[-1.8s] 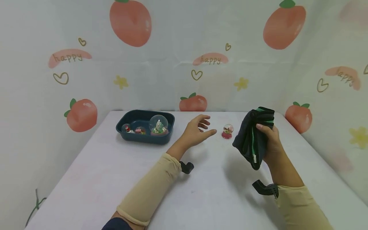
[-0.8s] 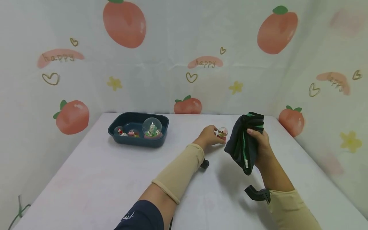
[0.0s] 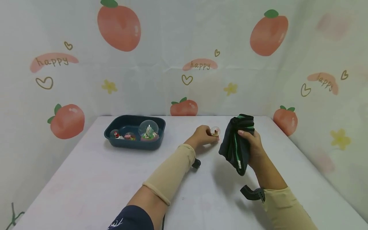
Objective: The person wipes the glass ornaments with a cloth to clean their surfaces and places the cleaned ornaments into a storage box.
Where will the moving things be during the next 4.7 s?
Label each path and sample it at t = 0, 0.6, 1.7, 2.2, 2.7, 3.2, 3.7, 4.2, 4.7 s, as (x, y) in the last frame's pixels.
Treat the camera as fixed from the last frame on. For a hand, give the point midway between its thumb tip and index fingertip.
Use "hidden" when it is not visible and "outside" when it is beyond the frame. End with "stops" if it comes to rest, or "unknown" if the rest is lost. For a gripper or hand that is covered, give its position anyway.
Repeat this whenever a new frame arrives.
small snow globe with pink base: (214, 133) (209, 132) (199, 145) (199, 148) (203, 144) (203, 142) (202, 144) (202, 145) (201, 148)
dark folded cloth with green trim: (237, 143) (230, 145) (214, 155) (211, 158) (214, 155) (214, 155) (214, 157) stops
left hand: (214, 139) (205, 140) (197, 148) (199, 149) (200, 146) (200, 141) (199, 144) stops
right hand: (239, 129) (233, 131) (213, 142) (209, 144) (214, 141) (214, 140) (213, 142) stops

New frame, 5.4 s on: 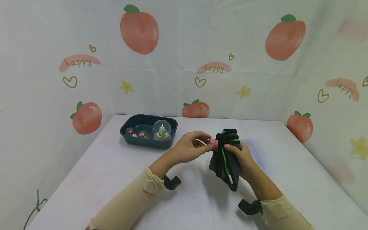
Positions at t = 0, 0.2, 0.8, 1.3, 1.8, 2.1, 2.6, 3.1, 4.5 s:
small snow globe with pink base: (215, 144) (212, 144) (212, 144) (215, 142) (211, 140) (210, 143) (205, 140) (209, 146) (211, 149)

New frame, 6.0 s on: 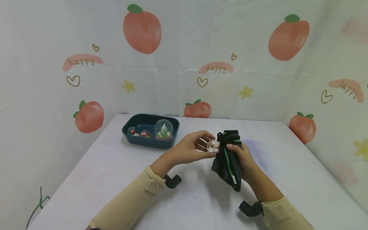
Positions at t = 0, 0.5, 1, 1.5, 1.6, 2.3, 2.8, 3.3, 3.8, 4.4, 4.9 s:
small snow globe with pink base: (214, 146) (213, 146) (212, 148) (214, 146) (214, 147) (212, 146) (212, 148) (212, 147) (210, 141) (183, 118) (152, 106)
left hand: (213, 149) (213, 147) (212, 148) (213, 148) (213, 148) (214, 149) (214, 149) (213, 147) (209, 139) (181, 115) (149, 102)

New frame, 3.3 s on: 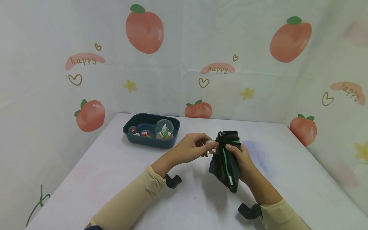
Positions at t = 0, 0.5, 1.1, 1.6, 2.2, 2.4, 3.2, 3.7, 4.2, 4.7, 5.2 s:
small snow globe with pink base: (213, 147) (211, 142) (184, 118) (153, 105) (140, 114) (140, 117) (141, 122) (142, 124) stops
dark folded cloth with green trim: (225, 161) (226, 159) (226, 159) (226, 159) (226, 160) (225, 161) (227, 160) (235, 156) stops
left hand: (214, 148) (210, 139) (182, 115) (150, 102) (139, 110) (139, 112) (141, 118) (141, 120) (143, 122) stops
right hand: (224, 145) (228, 143) (228, 144) (228, 144) (226, 145) (225, 145) (225, 145) (231, 142) (232, 142) (230, 143) (229, 143)

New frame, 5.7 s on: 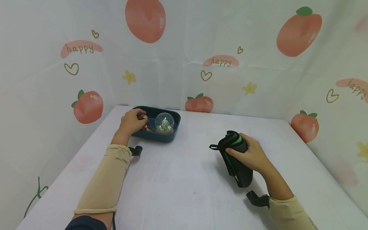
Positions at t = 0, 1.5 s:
dark folded cloth with green trim: (236, 158) (217, 162)

